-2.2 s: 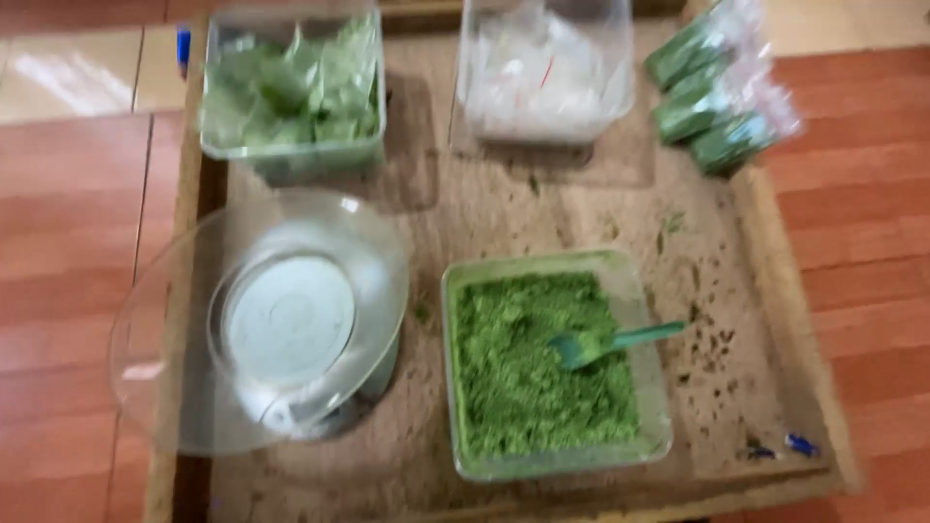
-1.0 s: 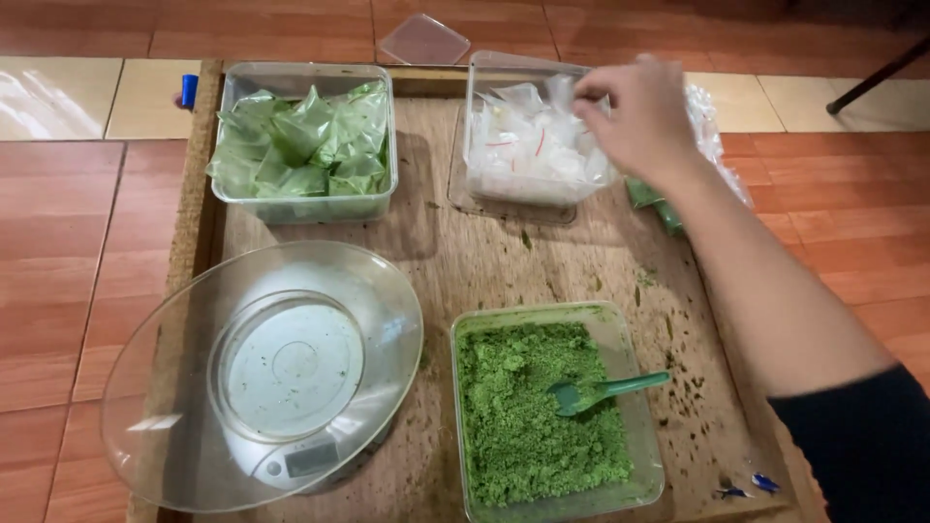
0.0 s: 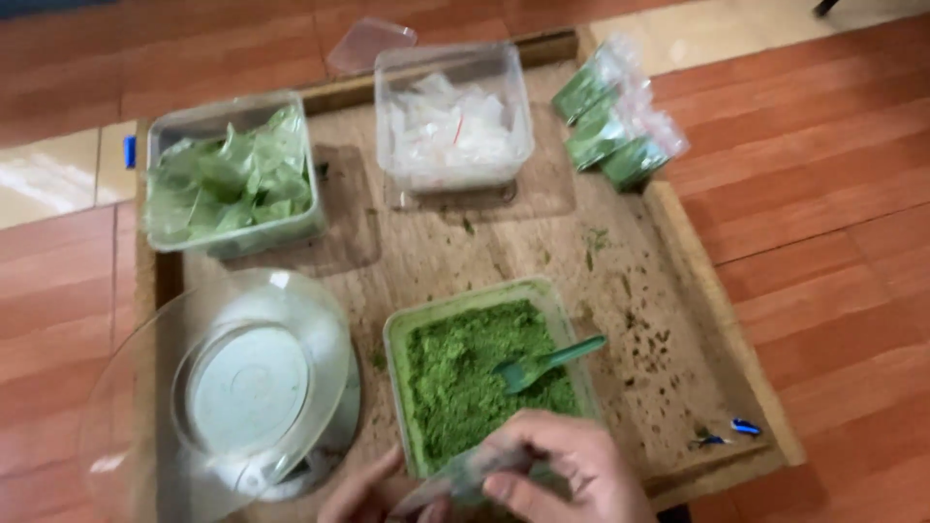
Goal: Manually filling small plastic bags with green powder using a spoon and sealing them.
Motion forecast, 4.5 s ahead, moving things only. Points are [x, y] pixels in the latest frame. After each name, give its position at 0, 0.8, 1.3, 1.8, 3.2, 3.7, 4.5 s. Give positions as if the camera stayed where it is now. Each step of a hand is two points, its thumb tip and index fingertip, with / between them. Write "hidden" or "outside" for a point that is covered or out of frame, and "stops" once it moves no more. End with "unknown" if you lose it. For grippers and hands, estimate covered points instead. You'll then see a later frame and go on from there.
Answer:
small clear zip bag: [458, 479] [491, 510] outside outside [493, 520] outside outside
left hand: [449, 497]/[401, 436] [525, 505]/[500, 488] [489, 515]/outside outside outside outside outside
right hand: [483, 474]/[478, 460] [513, 505]/[520, 500] outside/[498, 510] outside outside/[538, 474] outside outside

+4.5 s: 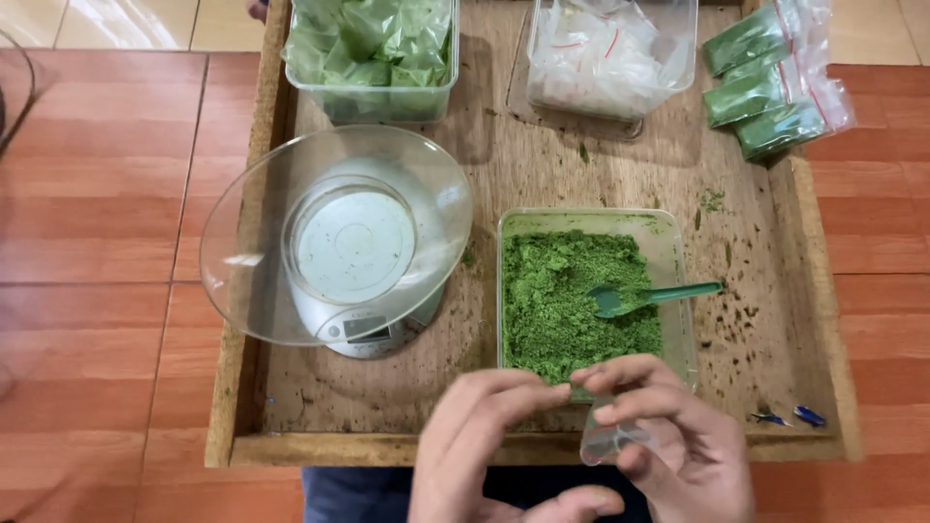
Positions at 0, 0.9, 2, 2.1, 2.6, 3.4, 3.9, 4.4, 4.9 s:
small clear zip bag: [616, 434] [585, 398] [616, 404] [620, 406] [569, 457] [551, 464] [539, 431] [513, 421] [512, 405]
green plastic spoon: [654, 295] [654, 295] [654, 295] [654, 295] [654, 295] [654, 295] [648, 294] [630, 242] [609, 249]
left hand: [619, 510]/[565, 390] [590, 414]/[569, 375] [564, 427]/[550, 416] [570, 424]/[549, 419] [603, 488]/[595, 432] [564, 470]/[584, 462] [576, 471]/[553, 393] [549, 450]/[529, 384] [552, 436]/[529, 371]
right hand: [619, 456]/[595, 425] [622, 437]/[631, 400] [683, 410]/[673, 413] [686, 409]/[680, 413] [604, 488]/[602, 477] [727, 471]/[654, 470] [701, 283]/[687, 282] [665, 241]/[661, 228] [619, 239]/[611, 231]

